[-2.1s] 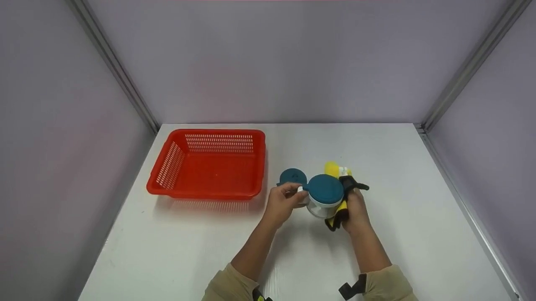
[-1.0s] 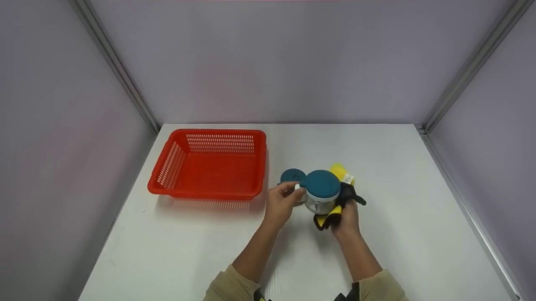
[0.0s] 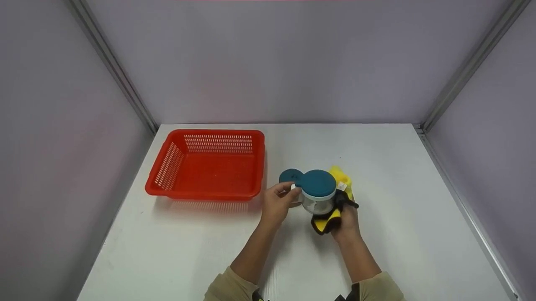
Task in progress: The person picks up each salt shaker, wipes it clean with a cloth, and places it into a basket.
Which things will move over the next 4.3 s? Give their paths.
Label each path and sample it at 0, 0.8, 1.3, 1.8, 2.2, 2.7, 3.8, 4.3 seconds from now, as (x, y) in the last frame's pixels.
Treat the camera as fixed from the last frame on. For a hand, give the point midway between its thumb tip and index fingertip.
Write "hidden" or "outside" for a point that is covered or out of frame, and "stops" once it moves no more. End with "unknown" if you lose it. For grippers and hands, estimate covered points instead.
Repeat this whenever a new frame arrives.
clear salt shaker with teal lid: (318, 191) (320, 198) (322, 201) (321, 204) (320, 200) (316, 195) (320, 203) (320, 207)

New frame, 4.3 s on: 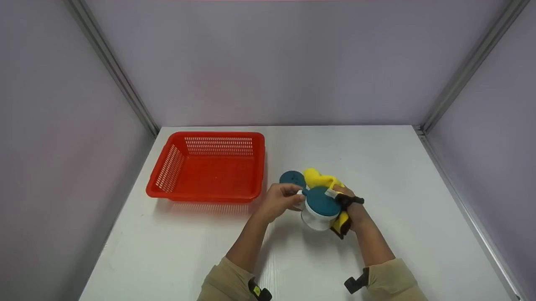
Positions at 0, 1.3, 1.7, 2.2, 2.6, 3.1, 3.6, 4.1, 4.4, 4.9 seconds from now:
clear salt shaker with teal lid: (321, 208) (317, 197) (316, 193) (314, 193) (313, 190) (314, 186) (314, 184) (310, 182) (307, 180) (307, 179)
yellow and black cloth: (341, 197) hidden (337, 188) (335, 191) (333, 192) stops
left hand: (305, 194) (299, 185) (295, 184) (294, 184) (293, 183) (295, 183) (297, 184) (294, 182) (290, 179) (289, 179)

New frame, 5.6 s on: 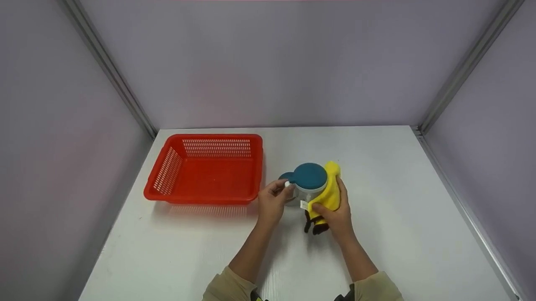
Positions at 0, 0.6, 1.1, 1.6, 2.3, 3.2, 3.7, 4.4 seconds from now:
yellow and black cloth: (327, 196) (329, 197) (330, 197) (327, 197) (326, 195) (324, 198) (324, 198) (322, 205)

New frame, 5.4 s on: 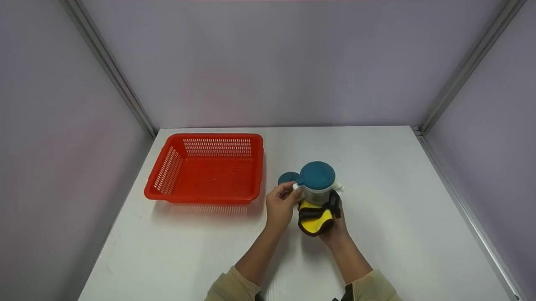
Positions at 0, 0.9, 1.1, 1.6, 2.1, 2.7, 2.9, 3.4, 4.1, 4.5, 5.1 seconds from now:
clear salt shaker with teal lid: (317, 183) (312, 179) (311, 178) (306, 176) (300, 175) (291, 173) (284, 171) (265, 166) (238, 161) (226, 159) (206, 159)
yellow and black cloth: (318, 214) (319, 211) (319, 212) (324, 208) (333, 198) (344, 196) (347, 200) (356, 200) stops
left hand: (298, 186) (294, 182) (293, 182) (287, 179) (281, 177) (272, 175) (266, 173) (247, 169) (221, 165) (209, 164) (189, 164)
right hand: (324, 190) (320, 194) (319, 194) (323, 194) (332, 190) (342, 196) (347, 201) (356, 200) stops

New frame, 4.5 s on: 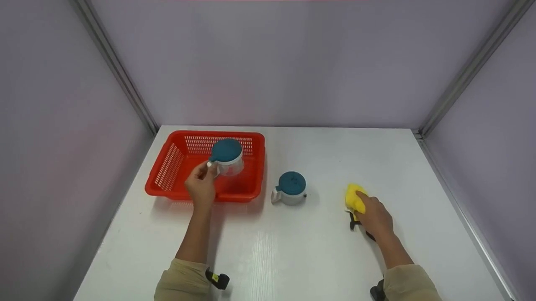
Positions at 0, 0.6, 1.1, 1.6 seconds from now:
clear salt shaker with teal lid: (228, 157) (207, 157) (194, 157) (190, 155)
left hand: (210, 161) (191, 161) (178, 159) (173, 155)

